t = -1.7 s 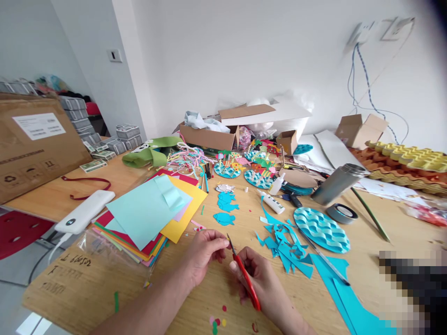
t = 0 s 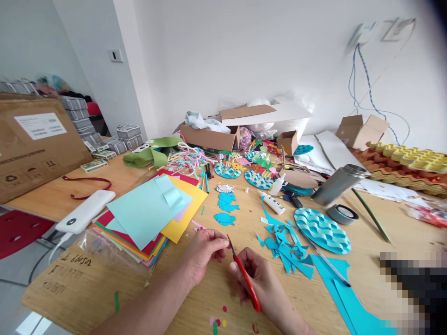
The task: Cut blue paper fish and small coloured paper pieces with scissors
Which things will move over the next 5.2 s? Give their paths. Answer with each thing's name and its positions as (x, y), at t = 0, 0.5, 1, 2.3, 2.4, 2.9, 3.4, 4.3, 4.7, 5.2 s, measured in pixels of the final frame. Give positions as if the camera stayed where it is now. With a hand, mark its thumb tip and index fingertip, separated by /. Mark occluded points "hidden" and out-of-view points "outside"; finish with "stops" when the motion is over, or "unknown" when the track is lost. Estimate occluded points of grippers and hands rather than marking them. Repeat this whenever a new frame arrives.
red-handled scissors: (244, 274) (243, 274) (244, 274) (251, 266) (251, 266) (251, 265) (252, 265) (251, 266) (251, 267) (251, 261)
small yellow paper piece: (228, 243) (227, 242) (227, 242) (224, 298) stops
small lilac paper piece: hidden hidden hidden hidden hidden hidden hidden hidden (206, 237) (235, 253)
left hand: (231, 243)/(227, 245) (230, 241)/(227, 244) (230, 242)/(227, 246) (210, 243)/(209, 249) (202, 234)/(203, 242) (198, 238)/(198, 243) (207, 232)/(207, 238) (201, 234)/(206, 241) (203, 234)/(206, 242) (236, 252)/(230, 258)
right hand: (225, 265)/(239, 272) (224, 264)/(239, 273) (224, 264)/(239, 273) (232, 255)/(243, 266) (232, 255)/(243, 266) (233, 255)/(244, 267) (235, 252)/(244, 265) (233, 254)/(243, 266) (233, 255)/(243, 266) (232, 256)/(246, 258)

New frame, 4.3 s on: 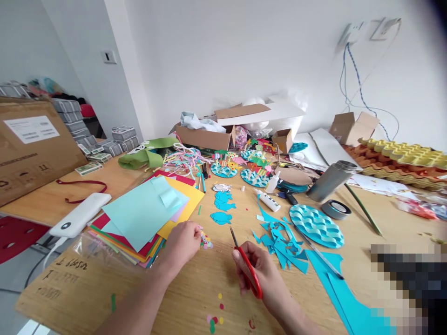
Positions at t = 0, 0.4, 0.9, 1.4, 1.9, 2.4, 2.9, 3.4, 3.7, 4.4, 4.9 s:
red-handled scissors: (246, 262) (246, 263) (246, 258) (246, 260) (243, 264) (241, 268) stops
small lilac paper piece: hidden (203, 236) (230, 251) (233, 254) (227, 240) stops
left hand: (198, 234)/(202, 240) (200, 233)/(203, 241) (232, 250)/(226, 256) (232, 255)/(228, 258) (229, 236)/(227, 240) stops
right hand: (228, 252)/(239, 263) (228, 253)/(239, 263) (227, 254)/(241, 255) (226, 256)/(242, 257) (234, 250)/(236, 262) (229, 253)/(232, 266) (229, 253)/(232, 266) (229, 253)/(234, 266) (230, 252)/(234, 265) (221, 258)/(234, 266) (222, 258)/(233, 267)

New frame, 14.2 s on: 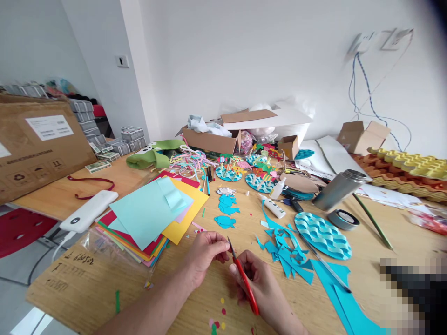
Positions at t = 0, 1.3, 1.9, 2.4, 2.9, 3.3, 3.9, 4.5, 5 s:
red-handled scissors: (244, 275) (244, 276) (244, 275) (244, 275) (243, 275) (244, 276) (243, 276) (255, 264) (257, 263)
small lilac paper piece: (229, 246) (229, 245) (228, 244) (229, 246) (228, 244) (229, 245) (228, 244) (225, 280) (220, 305)
left hand: (232, 245)/(230, 249) (232, 246)/(229, 248) (232, 243)/(229, 247) (232, 247)/(229, 248) (230, 245)/(227, 245) (230, 245)/(228, 246) (230, 244)/(227, 245) (225, 283)/(222, 280) (214, 277)/(214, 281)
right hand: (223, 266)/(238, 274) (225, 265)/(237, 273) (224, 264)/(238, 274) (224, 265)/(238, 274) (224, 266)/(238, 275) (225, 265)/(237, 274) (223, 267)/(238, 274) (238, 252)/(247, 263) (242, 249)/(249, 262)

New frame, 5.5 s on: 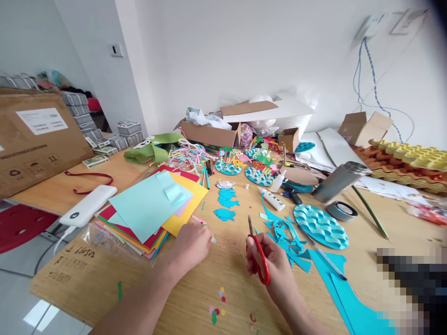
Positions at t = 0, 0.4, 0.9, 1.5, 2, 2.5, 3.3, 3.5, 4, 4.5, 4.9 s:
small light green paper piece: (213, 240) (216, 239) (220, 238) (225, 236) (240, 248) (237, 246) (238, 231) (242, 224) stops
left hand: (209, 238)/(208, 245) (211, 239)/(209, 247) (212, 238)/(210, 245) (224, 232)/(223, 241) (232, 248)/(236, 257) (233, 247)/(235, 250) (239, 228)/(235, 231) (244, 223)/(242, 226) (243, 222)/(241, 227) stops
right hand: (245, 237)/(252, 251) (244, 239)/(251, 252) (243, 240)/(249, 252) (237, 246)/(247, 252) (243, 241)/(249, 247) (235, 246)/(249, 250) (239, 243)/(245, 254) (242, 238)/(248, 250) (240, 239)/(247, 251) stops

